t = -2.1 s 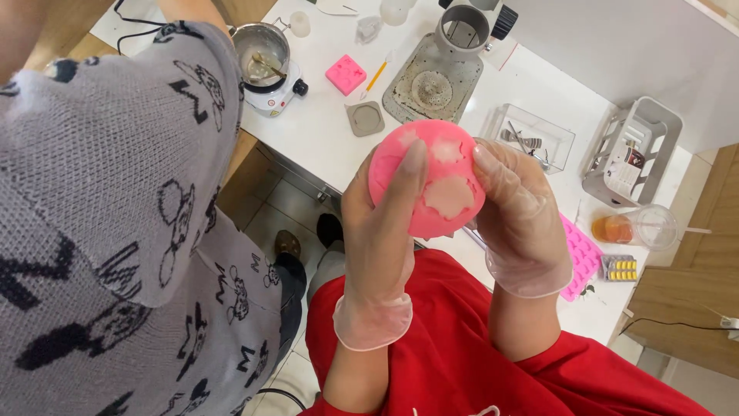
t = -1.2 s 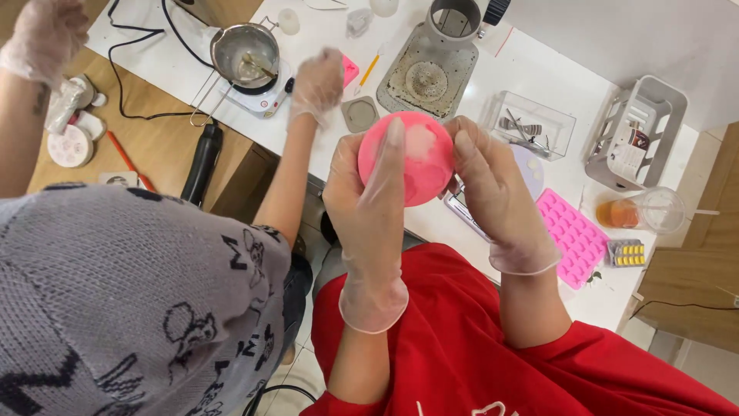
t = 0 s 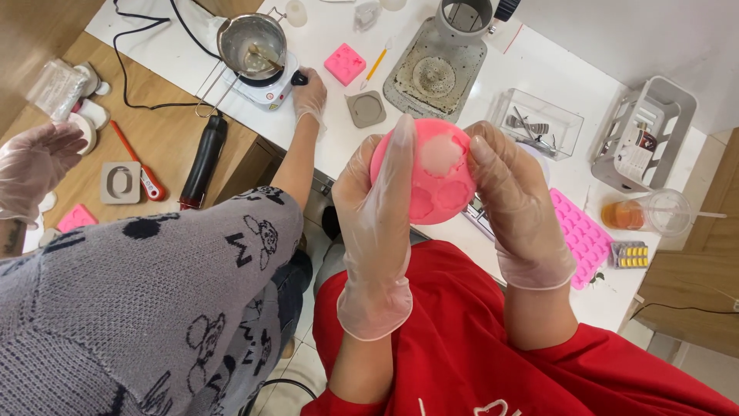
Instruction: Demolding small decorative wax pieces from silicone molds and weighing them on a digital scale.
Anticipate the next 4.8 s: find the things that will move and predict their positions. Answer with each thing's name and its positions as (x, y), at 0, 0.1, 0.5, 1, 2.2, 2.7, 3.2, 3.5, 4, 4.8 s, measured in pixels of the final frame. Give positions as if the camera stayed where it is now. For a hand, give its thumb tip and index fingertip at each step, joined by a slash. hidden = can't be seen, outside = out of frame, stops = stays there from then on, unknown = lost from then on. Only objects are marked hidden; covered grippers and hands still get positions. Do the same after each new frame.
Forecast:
round pink silicone mold: (424, 171) (423, 171) (418, 168) (434, 187) (441, 198) (441, 199) (445, 201) (446, 202) (444, 191) (451, 174)
larger white wax flower: (440, 154) (440, 153) (431, 152) (453, 175) (463, 188) (463, 190) (466, 192) (467, 192) (463, 180) (463, 160)
left hand: (401, 132)/(418, 165) (405, 131)/(419, 165) (406, 136)/(411, 163) (435, 147)/(430, 183) (442, 159)/(439, 188) (442, 159)/(439, 189) (445, 162)/(440, 193) (446, 161)/(443, 192) (442, 152)/(439, 183) (451, 142)/(441, 168)
right hand: (474, 142)/(453, 171) (470, 143)/(450, 171) (448, 160)/(457, 121) (475, 187)/(480, 162) (492, 190)/(477, 181) (493, 195)/(483, 189) (496, 201)/(487, 199) (498, 205)/(490, 201) (492, 217)/(496, 169) (473, 147)/(472, 164)

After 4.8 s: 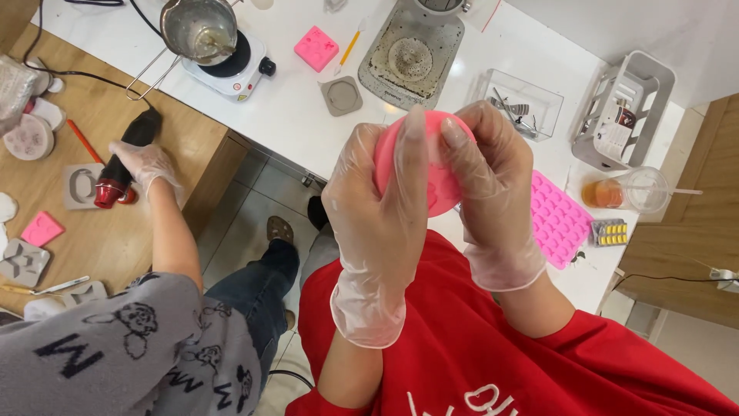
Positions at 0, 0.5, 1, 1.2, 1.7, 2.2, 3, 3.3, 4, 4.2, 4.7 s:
round pink silicone mold: (424, 163) (423, 167) (425, 169) (424, 170) (419, 169) (398, 163) (401, 183) (403, 190) (411, 195) (410, 192) (430, 204)
larger white wax flower: (436, 147) (436, 152) (435, 154) (433, 154) (428, 155) (414, 146) (423, 168) (431, 178) (443, 185) (445, 186) (491, 186)
left hand: (420, 129)/(412, 157) (414, 132)/(410, 166) (411, 132)/(408, 174) (425, 128)/(414, 166) (406, 124)/(397, 177) (380, 120)/(390, 152) (396, 130)/(403, 163) (413, 138)/(412, 171) (418, 142)/(416, 173) (416, 137)/(411, 176) (436, 154)/(429, 188)
right hand: (447, 131)/(447, 150) (446, 136)/(452, 153) (445, 140)/(452, 158) (439, 145)/(450, 159) (440, 142)/(446, 158) (453, 146)/(430, 145) (441, 189)/(456, 132) (453, 187)/(460, 173) (472, 212)/(461, 188) (478, 218)/(465, 197) (518, 182)/(514, 194)

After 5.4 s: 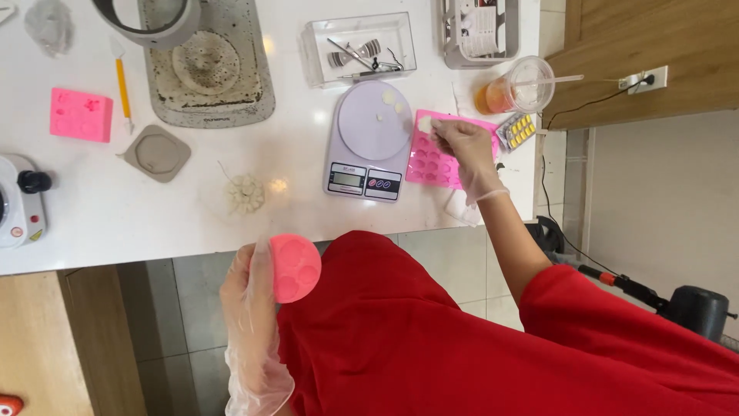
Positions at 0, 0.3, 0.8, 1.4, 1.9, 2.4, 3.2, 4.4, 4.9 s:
round pink silicone mold: (289, 267) (298, 251) (293, 238) (108, 396) (125, 366) (113, 374) outside outside outside
larger white wax flower: (426, 125) (393, 128) (382, 145) (382, 145) (382, 145) (382, 145) hidden hidden hidden
small star-shaped wax piece: hidden hidden hidden hidden (145, 386) (152, 396) outside outside outside
left hand: (263, 246)/(284, 253) (272, 230)/(291, 236) (259, 232)/(281, 231) (98, 375)/(86, 381) (75, 415)/(109, 362) outside/(80, 400) outside outside outside
right hand: (436, 125)/(434, 128) (403, 128)/(401, 126) (407, 130)/(409, 125) (401, 124)/(404, 131) (254, 248)/(252, 245) (164, 330)/(147, 290) (145, 384)/(158, 366) outside outside

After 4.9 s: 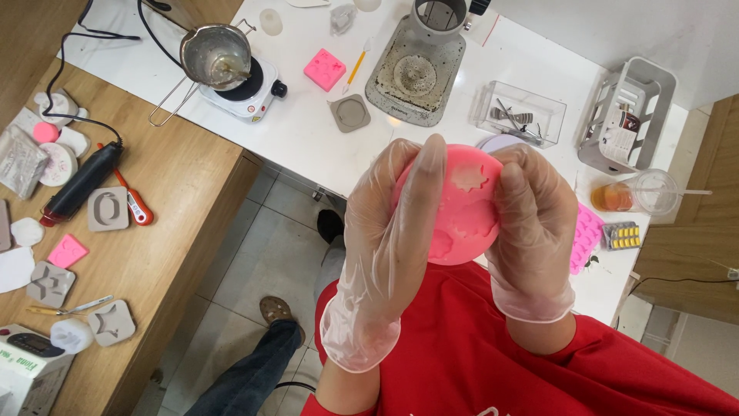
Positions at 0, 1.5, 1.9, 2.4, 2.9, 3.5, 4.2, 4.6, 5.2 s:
round pink silicone mold: (450, 205) (511, 186) (501, 186) (494, 187) (482, 180) (478, 183) (446, 178) (404, 161) (373, 151)
small star-shaped wax piece: (468, 177) (537, 157) (528, 155) (518, 152) (496, 148) (498, 150) (458, 143) (425, 135) (379, 124)
left hand: (433, 153)/(443, 192) (530, 137)/(522, 150) (510, 132)/(509, 152) (493, 129)/(499, 158) (491, 123)/(485, 142) (473, 122)/(486, 154) (427, 115)/(448, 153) (391, 112)/(408, 138) (364, 115)/(373, 132)
right hand: (506, 170)/(482, 188) (564, 140)/(541, 155) (561, 138)/(535, 158) (549, 137)/(528, 146) (536, 135)/(504, 155) (527, 133)/(505, 142) (485, 126)/(463, 140) (418, 127)/(443, 103) (397, 151)/(403, 115)

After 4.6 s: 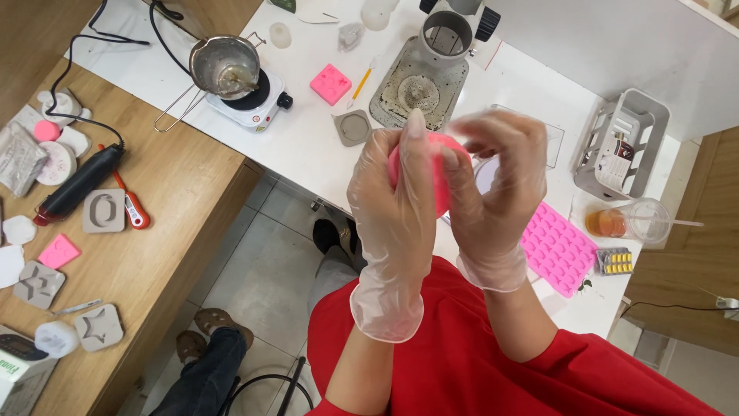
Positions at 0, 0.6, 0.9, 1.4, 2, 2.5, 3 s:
round pink silicone mold: (425, 173) (394, 162) (400, 167) (404, 176) (404, 177) (405, 179) (409, 183)
small star-shaped wax piece: (447, 149) (402, 136) (408, 140) (413, 148) (416, 150) (417, 150) (454, 143)
left hand: (417, 126)/(429, 151) (390, 127)/(395, 144) (397, 132)/(400, 145) (402, 138)/(404, 150) (407, 138)/(411, 152) (401, 140)/(404, 153) (388, 143)/(402, 162)
right hand: (441, 142)/(465, 120) (416, 163)/(426, 130) (409, 168)/(433, 122) (418, 169)/(437, 121) (420, 165)/(433, 123) (424, 164)/(427, 142) (463, 151)/(453, 139)

